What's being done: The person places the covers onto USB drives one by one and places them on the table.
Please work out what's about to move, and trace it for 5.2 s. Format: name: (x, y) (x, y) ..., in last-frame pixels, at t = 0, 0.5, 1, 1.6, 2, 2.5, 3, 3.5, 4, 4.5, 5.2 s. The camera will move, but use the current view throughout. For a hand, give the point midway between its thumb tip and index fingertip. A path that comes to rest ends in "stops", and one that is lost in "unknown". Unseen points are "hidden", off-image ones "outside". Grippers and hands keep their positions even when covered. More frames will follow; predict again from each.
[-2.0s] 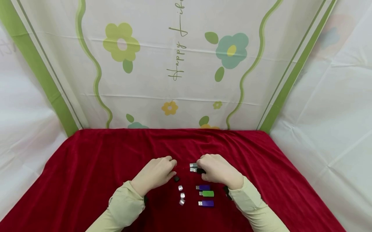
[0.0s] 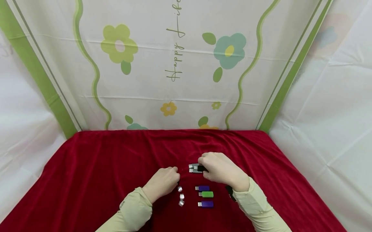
black USB drive: (200, 168) (200, 169) (200, 167) (199, 166) (198, 166) (198, 166) (196, 167) (194, 169) stops
black USB cap: hidden hidden (177, 164) (181, 166) (182, 168) (183, 170) (183, 169) (184, 169) stops
left hand: (174, 184) (174, 182) (176, 169) (179, 171) (178, 173) (177, 174) (178, 174) stops
right hand: (207, 172) (207, 172) (207, 172) (206, 171) (206, 171) (206, 170) (203, 171) (199, 173) stops

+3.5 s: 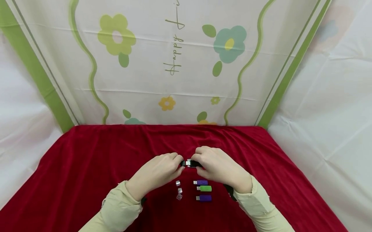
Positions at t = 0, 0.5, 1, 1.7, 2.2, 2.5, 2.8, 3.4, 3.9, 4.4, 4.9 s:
right hand: (199, 167) (198, 169) (197, 169) (197, 168) (192, 164) (192, 164) (191, 162) (192, 161) (193, 160) (195, 159) (196, 160)

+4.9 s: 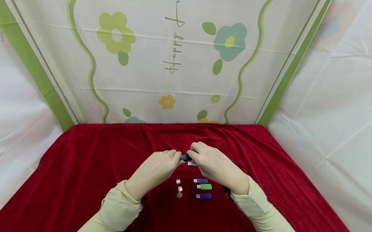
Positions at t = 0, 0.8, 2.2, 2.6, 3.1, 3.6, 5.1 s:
black USB drive: (189, 157) (195, 161) (195, 167) stops
black USB cap: (184, 157) (190, 162) (190, 167) stops
left hand: (177, 163) (175, 169) (175, 173) (175, 174) (175, 174) (176, 174) (176, 178)
right hand: (196, 159) (200, 165) (198, 170) (198, 170) (202, 170) (205, 177) (208, 180)

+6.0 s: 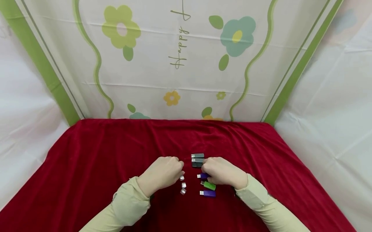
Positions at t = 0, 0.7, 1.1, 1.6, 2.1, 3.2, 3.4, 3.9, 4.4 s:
purple USB drive: (203, 176) (206, 171) (207, 169) (207, 169) (207, 169) (209, 167) (211, 164) stops
clear USB cap: (182, 178) (182, 178) hidden hidden hidden hidden hidden hidden (191, 160)
left hand: (179, 175) (181, 177) (180, 179) (179, 181) (180, 181) (179, 174) (179, 168) (186, 163) (187, 162)
right hand: (211, 178) (213, 174) (216, 170) (216, 171) (215, 171) (217, 169) (218, 167) stops

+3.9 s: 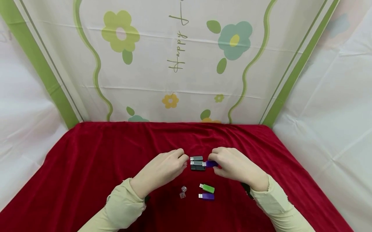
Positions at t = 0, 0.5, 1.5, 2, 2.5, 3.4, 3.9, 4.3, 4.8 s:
purple USB drive: (210, 164) (209, 164) (209, 163) (208, 162) (207, 162) (203, 163) (202, 163) stops
left hand: (184, 165) (185, 164) (188, 160) (190, 161) (191, 163) (193, 164) (194, 166) (191, 165) (191, 164)
right hand: (215, 167) (215, 167) (215, 166) (215, 166) (213, 166) (206, 166) (205, 166) (206, 166) (203, 164)

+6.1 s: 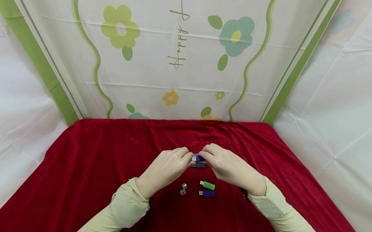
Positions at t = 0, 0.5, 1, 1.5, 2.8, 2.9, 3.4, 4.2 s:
purple USB drive: (199, 158) (199, 158) (199, 160) (199, 161) (198, 166) (198, 168) (199, 169) (198, 172)
clear USB cap: (194, 159) (194, 159) (194, 160) (194, 161) (193, 166) (193, 168) (193, 169) (193, 172)
left hand: (191, 162) (191, 163) (191, 163) (190, 164) (186, 166) (186, 166) (185, 169) (185, 169)
right hand: (204, 160) (204, 160) (204, 161) (204, 163) (203, 169) (204, 170) (205, 172) (205, 175)

